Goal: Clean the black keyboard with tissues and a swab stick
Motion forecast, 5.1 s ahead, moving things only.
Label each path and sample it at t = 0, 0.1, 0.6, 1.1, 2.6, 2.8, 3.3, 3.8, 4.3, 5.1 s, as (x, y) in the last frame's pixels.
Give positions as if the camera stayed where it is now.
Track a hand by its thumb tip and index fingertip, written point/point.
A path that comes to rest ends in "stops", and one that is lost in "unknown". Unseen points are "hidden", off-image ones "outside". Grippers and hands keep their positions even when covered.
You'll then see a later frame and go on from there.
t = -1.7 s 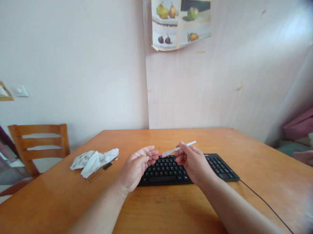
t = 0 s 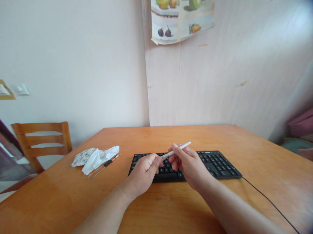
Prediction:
small white brush with pink bristles: (174, 151) (174, 151) (175, 151) (188, 143) (182, 146) (185, 145) (173, 156) (150, 166) (149, 170) (182, 167)
left hand: (161, 158)/(161, 169) (161, 157)/(161, 170) (163, 156)/(162, 170) (142, 144)/(157, 155) (157, 155)/(157, 167) (145, 146)/(146, 153) (133, 143)/(132, 147) (133, 144)/(136, 148) (136, 148)/(136, 150) (137, 147)/(136, 149)
right hand: (174, 144)/(170, 152) (175, 143)/(171, 152) (175, 142)/(173, 151) (189, 136)/(189, 142) (184, 139)/(181, 145) (185, 139)/(185, 144) (172, 150)/(173, 154) (148, 164)/(151, 165) (146, 171)/(149, 173) (180, 166)/(183, 169)

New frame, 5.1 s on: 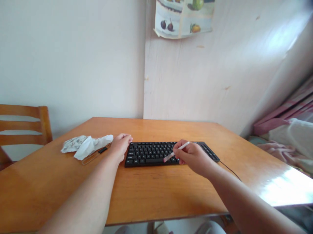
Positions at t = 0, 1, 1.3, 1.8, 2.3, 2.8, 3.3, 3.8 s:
small white brush with pink bristles: (176, 151) (208, 150) (222, 147) (177, 143) (136, 144) (174, 144) (199, 139) (144, 141)
left hand: (132, 136)/(131, 138) (132, 136)/(130, 137) (132, 136)/(130, 137) (132, 134)/(131, 137) (128, 130)/(131, 137) stops
right hand: (175, 150)/(177, 154) (206, 150)/(206, 151) (221, 147)/(220, 149) (175, 138)/(178, 142) (132, 142)/(136, 146) (171, 141)/(174, 144) (197, 137)/(199, 140) (143, 137)/(145, 140)

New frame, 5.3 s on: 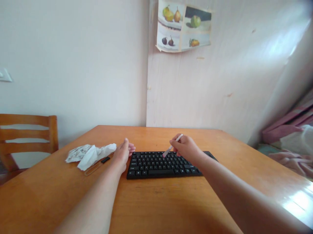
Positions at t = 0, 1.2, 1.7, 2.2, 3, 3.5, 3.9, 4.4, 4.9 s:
small white brush with pink bristles: (173, 146) (190, 148) (180, 143) (141, 145) (187, 144) (205, 144) (219, 141) (217, 142) (194, 148)
right hand: (170, 142)/(172, 145) (188, 146)/(189, 150) (178, 140)/(180, 143) (140, 141)/(141, 144) (185, 142)/(187, 146) (203, 142)/(205, 146) (216, 141)/(216, 143) (212, 141)/(214, 143) (194, 142)/(197, 147)

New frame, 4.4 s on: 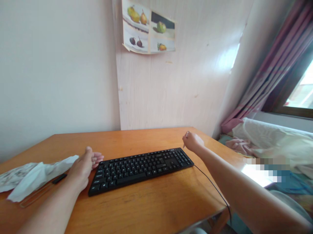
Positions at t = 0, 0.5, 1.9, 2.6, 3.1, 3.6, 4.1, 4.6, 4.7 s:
small white brush with pink bristles: (186, 139) (166, 148) (166, 148) (189, 143) (170, 150) (189, 148) (189, 149) (179, 150) (182, 150)
right hand: (183, 139)/(183, 141) (166, 143)/(168, 147) (165, 144)/(167, 148) (188, 142)/(189, 146) (167, 148)/(171, 153) (187, 145)/(189, 149) (186, 148)/(188, 152) (180, 148)/(181, 148) (183, 148)/(184, 149)

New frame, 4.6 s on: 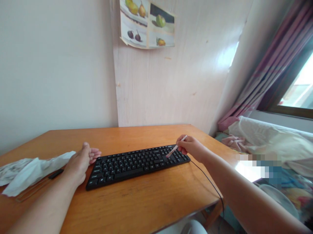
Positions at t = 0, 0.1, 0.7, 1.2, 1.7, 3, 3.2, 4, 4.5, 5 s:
small white brush with pink bristles: (177, 146) (179, 147) (195, 142) (183, 148) (192, 145) (188, 140) (185, 139) (192, 150) (185, 141) (185, 144)
right hand: (177, 144)/(178, 144) (180, 145)/(181, 145) (193, 142)/(194, 143) (184, 145)/(185, 147) (192, 144)/(193, 145) (187, 138)/(188, 142) (182, 136)/(184, 140) (189, 147)/(192, 152) (181, 139)/(182, 144) (181, 142)/(184, 148)

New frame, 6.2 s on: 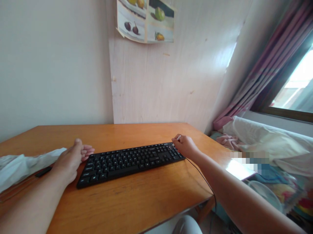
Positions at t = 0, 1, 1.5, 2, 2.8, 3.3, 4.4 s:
small white brush with pink bristles: (177, 141) (171, 138) (182, 154) (177, 172) (168, 185) (165, 183) (172, 179)
left hand: (80, 142)/(91, 148) (81, 141)/(91, 148) (82, 140)/(91, 148) (90, 138)/(91, 142) (151, 195)/(155, 190) (149, 190)/(147, 198) (153, 194)/(152, 179)
right hand: (173, 140)/(176, 146) (168, 137)/(169, 143) (179, 148)/(183, 156) (184, 168)/(178, 169) (173, 182)/(166, 183) (171, 182)/(165, 183) (178, 174)/(175, 176)

